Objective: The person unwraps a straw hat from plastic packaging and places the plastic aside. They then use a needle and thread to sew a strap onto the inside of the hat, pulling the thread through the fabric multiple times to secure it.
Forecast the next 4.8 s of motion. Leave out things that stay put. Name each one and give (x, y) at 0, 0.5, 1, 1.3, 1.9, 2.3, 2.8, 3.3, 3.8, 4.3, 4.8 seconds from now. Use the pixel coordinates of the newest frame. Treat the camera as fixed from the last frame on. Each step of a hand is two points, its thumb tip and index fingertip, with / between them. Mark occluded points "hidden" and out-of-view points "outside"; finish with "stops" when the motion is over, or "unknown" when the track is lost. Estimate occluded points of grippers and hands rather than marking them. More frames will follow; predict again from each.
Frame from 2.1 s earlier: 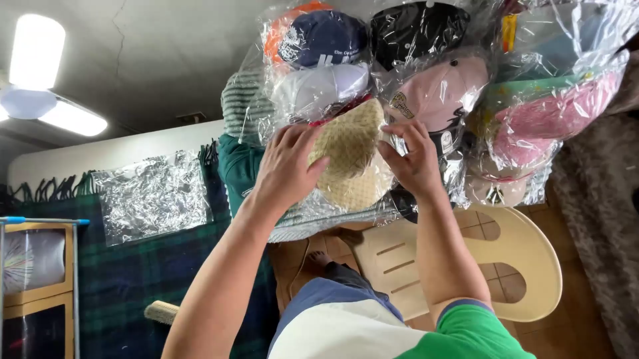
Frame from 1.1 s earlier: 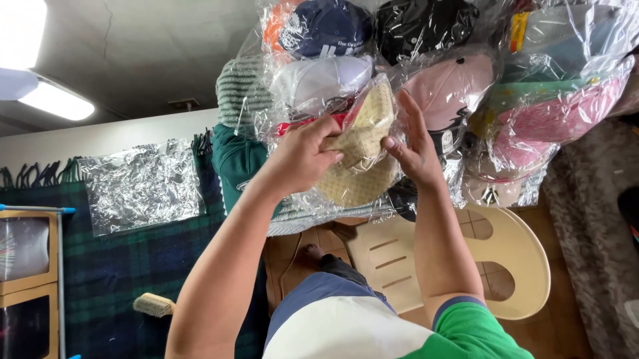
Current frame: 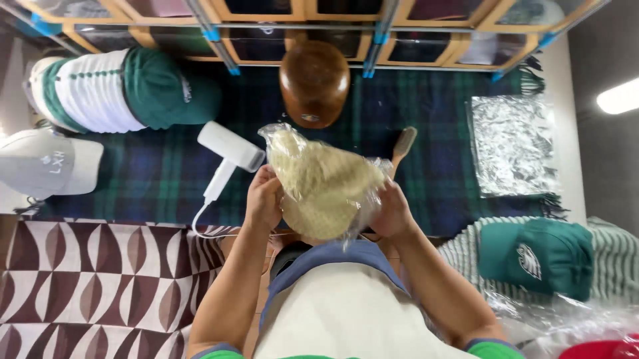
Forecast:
cream woven straw cap: (319, 184) (289, 177) (307, 184) (288, 179) (274, 175) (281, 176) (265, 180) (261, 177) (264, 178) (261, 181) (254, 181)
clear plastic bag: (324, 184) (292, 172) (315, 167) (306, 164) (309, 162) (315, 163) (294, 170) (291, 169) (292, 168) (288, 169) (290, 174)
left hand: (285, 182)/(281, 172) (275, 148)/(277, 136) (281, 177)/(287, 174) (254, 168)/(254, 162) (238, 160)/(233, 156) (247, 177)/(244, 174) (231, 185)/(229, 186) (228, 181)/(226, 181) (228, 180)/(226, 180) (224, 186)/(222, 187) (217, 186)/(215, 186)
right hand: (368, 189)/(402, 140) (305, 183)/(324, 136) (328, 179)/(328, 137) (362, 160)/(360, 159) (383, 152)/(386, 155) (383, 162)/(385, 160) (341, 197)/(353, 189) (350, 197)/(353, 194) (348, 199)/(352, 197) (349, 200)/(354, 197) (385, 200)/(383, 198)

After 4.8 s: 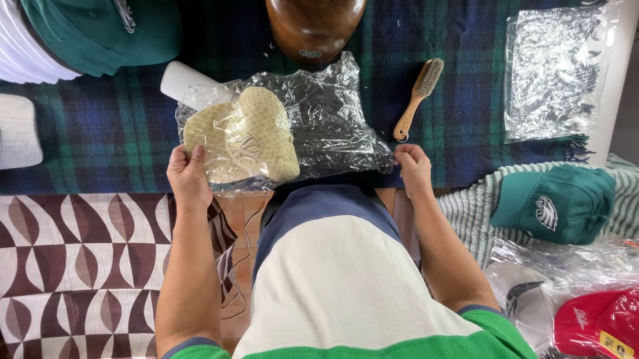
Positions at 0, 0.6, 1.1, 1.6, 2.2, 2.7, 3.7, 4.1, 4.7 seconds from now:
cream woven straw cap: (243, 138) (239, 143) (239, 142) (236, 149) (251, 145) (270, 138) (459, 115) (431, 126) (437, 129)
clear plastic bag: (287, 128) (287, 133) (286, 131) (289, 133) (302, 130) (326, 140) (283, 123) (309, 125) (288, 125)
left hand: (198, 149)/(195, 149) (195, 152)/(192, 151) (197, 148)/(194, 148) (191, 155)/(188, 154) (206, 149)/(204, 149) (224, 131)/(221, 128) (181, 164)/(182, 165) (237, 185)/(224, 184) (183, 124)/(175, 120)
right hand: (400, 153)/(397, 151) (392, 127)/(393, 129) (363, 118)/(370, 99) (394, 95)/(393, 95) (403, 111)/(404, 92) (372, 149)/(346, 149) (475, 131)/(472, 119) (440, 116)/(453, 103) (368, 56)/(370, 27)

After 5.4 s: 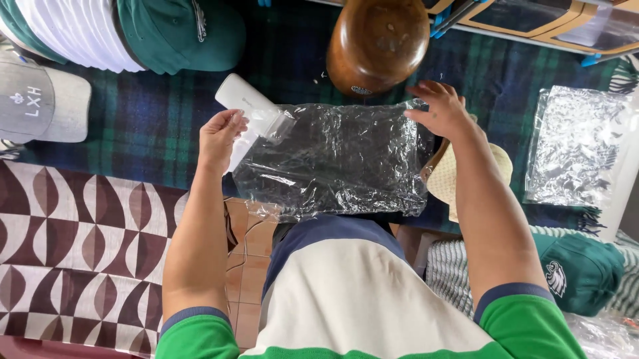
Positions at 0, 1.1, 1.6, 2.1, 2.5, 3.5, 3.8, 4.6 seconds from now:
clear plastic bag: (329, 160) (339, 148) (336, 157) (339, 156) (343, 155) (355, 137) (376, 113) (362, 163)
left hand: (239, 116)/(242, 112) (256, 142)/(204, 127) (269, 194)/(229, 183) (265, 214)/(244, 198) (331, 150)/(323, 121) (302, 127)/(301, 132) (293, 122)/(297, 112) (303, 124)/(301, 125)
right hand: (406, 111)/(406, 87) (437, 118)/(441, 120) (373, 189)/(387, 168) (342, 151)/(355, 127) (347, 136)/(362, 111) (379, 174)/(385, 165) (437, 143)/(439, 134) (428, 158)/(434, 146)

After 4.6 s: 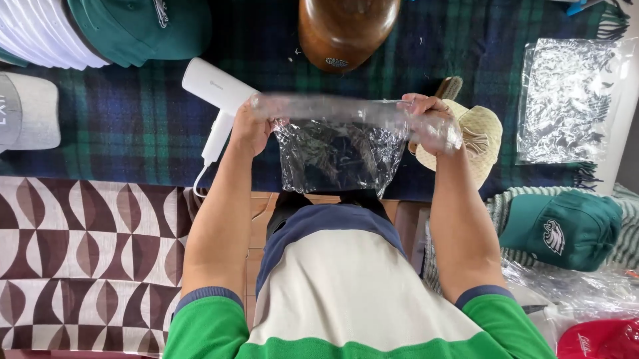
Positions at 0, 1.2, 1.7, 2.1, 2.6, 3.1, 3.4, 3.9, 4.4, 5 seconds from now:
cream woven straw cap: (471, 145) (471, 145) (471, 145) (471, 145) (471, 145) (471, 145) (471, 145) (471, 145) (471, 145) (459, 141)
clear plastic bag: (344, 138) (335, 150) (332, 154) (335, 152) (333, 155) (335, 158) (572, 101) (584, 109) (579, 103) (579, 103)
left hand: (279, 103)/(276, 104) (321, 138)/(312, 113) (312, 148)/(297, 121) (340, 159)/(326, 124) (329, 155)/(308, 125) (288, 138)/(281, 135) (584, 12)/outside (622, 72)/outside (632, 94)/outside (442, 107)/(424, 100)
right hand: (413, 127)/(419, 114) (377, 135)/(411, 117) (373, 169)/(383, 171) (339, 154)/(349, 122) (345, 148)/(359, 118) (384, 166)/(409, 144) (594, 159)/outside (591, 143)/(621, 154) (591, 107)/(623, 114) (492, 156)/(495, 149)

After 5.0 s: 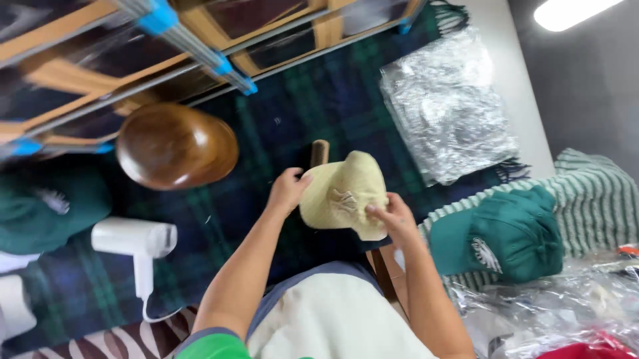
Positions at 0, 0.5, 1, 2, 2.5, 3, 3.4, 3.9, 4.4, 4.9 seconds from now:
cream woven straw cap: (346, 196) (231, 242) (172, 228) (183, 276) (176, 287) (194, 272) (191, 278) (200, 274) (206, 266) (202, 266)
left hand: (312, 175)/(302, 170) (170, 244)/(170, 242) (128, 254)/(123, 228) (141, 303)/(136, 293) (154, 284)/(103, 278) (185, 279)/(180, 271) (185, 286)/(181, 276) (191, 289)/(185, 282) (198, 284)/(186, 282) (208, 288)/(198, 289)
right hand: (368, 208)/(378, 194) (238, 227)/(231, 227) (151, 221)/(147, 214) (152, 252)/(149, 244) (177, 292)/(161, 296) (208, 280)/(204, 277) (195, 290)/(192, 287) (207, 290)/(208, 287) (208, 285)/(212, 282) (193, 261)/(202, 267)

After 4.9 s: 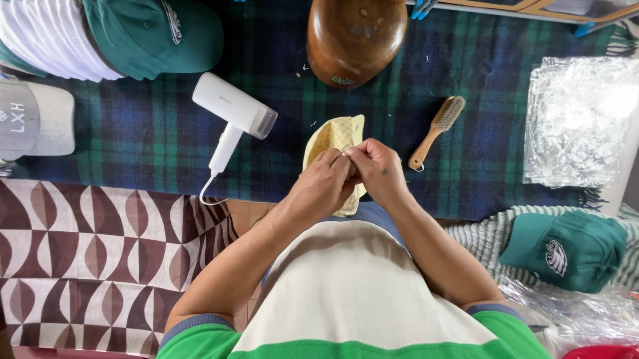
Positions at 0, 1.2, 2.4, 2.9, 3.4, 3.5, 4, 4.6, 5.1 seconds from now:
cream woven straw cap: (335, 160) (333, 157) (334, 148) (343, 161) (343, 173) (343, 173) stops
left hand: (356, 180)/(347, 176) (336, 115)/(337, 100) (323, 118)/(319, 121) (326, 139)/(333, 118) (327, 146)/(332, 140) (326, 144)/(330, 142) (331, 145)/(334, 147) (334, 149)/(339, 136) (334, 148)/(332, 144)
right hand: (347, 148)/(349, 158) (349, 114)/(351, 99) (357, 118)/(371, 97) (369, 126)/(360, 121) (370, 137)/(361, 125) (369, 135)/(360, 125) (362, 132)/(354, 136) (360, 135)/(346, 131) (355, 142)/(344, 133)

